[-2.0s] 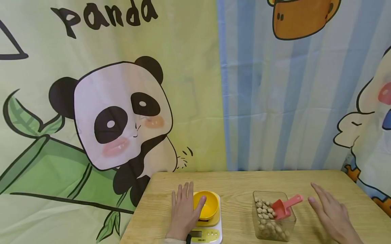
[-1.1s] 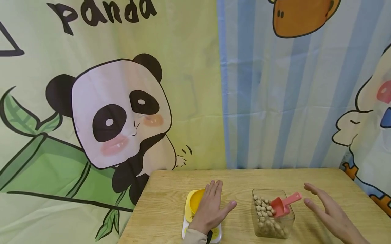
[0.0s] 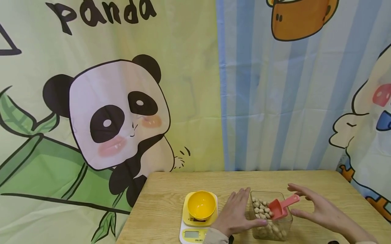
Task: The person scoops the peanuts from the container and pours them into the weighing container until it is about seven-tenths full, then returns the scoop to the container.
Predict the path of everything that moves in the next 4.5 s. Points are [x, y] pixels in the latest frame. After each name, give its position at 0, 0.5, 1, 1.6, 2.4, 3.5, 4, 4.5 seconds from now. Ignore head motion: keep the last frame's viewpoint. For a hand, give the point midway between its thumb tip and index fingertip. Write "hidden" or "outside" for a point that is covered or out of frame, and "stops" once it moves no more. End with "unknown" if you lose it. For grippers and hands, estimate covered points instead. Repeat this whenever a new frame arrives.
right hand: [289, 197] [283, 203] [284, 209] [284, 206] stops

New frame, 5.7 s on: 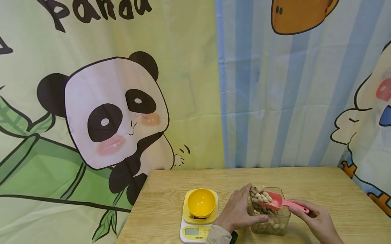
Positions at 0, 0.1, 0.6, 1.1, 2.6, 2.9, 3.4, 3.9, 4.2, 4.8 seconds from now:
pink plastic scoop: [279, 202] [279, 201] [280, 200] [281, 197] [271, 165] [262, 160] [241, 158] [230, 169] [224, 174] [220, 178]
scoopful of peanuts: [262, 196] [263, 195] [265, 196] [267, 193] [258, 162] [248, 158] [229, 157] [220, 171] [214, 177] [212, 181]
right hand: [291, 204] [291, 204] [292, 204] [293, 200] [284, 169] [274, 163] [252, 159] [240, 168] [233, 172] [228, 175]

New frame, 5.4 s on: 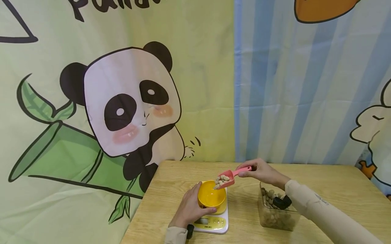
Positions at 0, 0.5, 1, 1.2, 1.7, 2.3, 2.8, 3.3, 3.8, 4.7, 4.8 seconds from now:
pink plastic scoop: [230, 177] [229, 182] [230, 180] [231, 178] [238, 169] [265, 166] [281, 173] [289, 181] [289, 184] [290, 187] [290, 187]
scoopful of peanuts: [221, 180] [213, 194] [212, 199] stops
left hand: [207, 195] [207, 196] [207, 196] [207, 196] [207, 196] [207, 196] [207, 195] [211, 191] [228, 186] [260, 197] [262, 197]
right hand: [237, 174] [234, 180] [235, 178] [237, 176] [247, 167] [277, 166] [294, 173] [303, 180] [304, 184] [304, 187] [305, 187]

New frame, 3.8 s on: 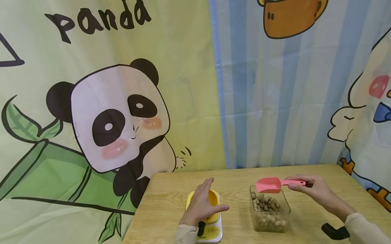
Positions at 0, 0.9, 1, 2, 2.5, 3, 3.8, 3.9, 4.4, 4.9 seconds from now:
pink plastic scoop: [276, 184] [277, 188] [277, 188] [275, 192] [275, 194] [269, 193] [276, 197] [274, 197] [271, 198] [270, 201]
left hand: [219, 192] [250, 200] [251, 200] [258, 201] stops
right hand: [289, 183] [290, 186] [290, 186] [281, 191] [280, 193] [275, 193] [279, 196] stops

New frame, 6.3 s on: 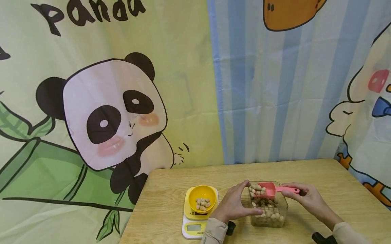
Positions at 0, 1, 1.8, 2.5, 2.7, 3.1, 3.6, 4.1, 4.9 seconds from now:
pink plastic scoop: [271, 190] [269, 191] [270, 188] [272, 186] [272, 186] [272, 186] [272, 185] [271, 177] [257, 159]
scoopful of peanuts: [258, 190] [258, 190] [259, 186] [260, 184] [260, 183] [261, 184] [261, 183] [258, 176] [245, 159]
left hand: [255, 195] [255, 195] [253, 193] [223, 185] [215, 186] [205, 190] [202, 195] [201, 198] [199, 199]
right hand: [283, 189] [280, 190] [283, 188] [284, 186] [284, 186] [284, 186] [285, 185] [283, 178] [269, 161]

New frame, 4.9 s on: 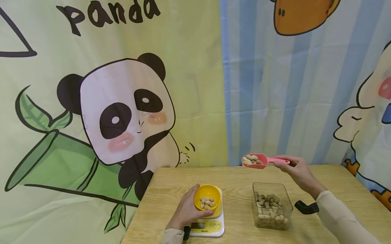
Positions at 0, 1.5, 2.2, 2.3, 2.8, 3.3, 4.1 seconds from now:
pink plastic scoop: [263, 161] [225, 177] [224, 184] [224, 184] [224, 185] [227, 178] [262, 170]
scoopful of peanuts: [251, 160] [217, 179] [217, 187] [217, 187] [208, 199] stops
right hand: [274, 162] [233, 174] [229, 180] [229, 181] [228, 182] [234, 175] [273, 169]

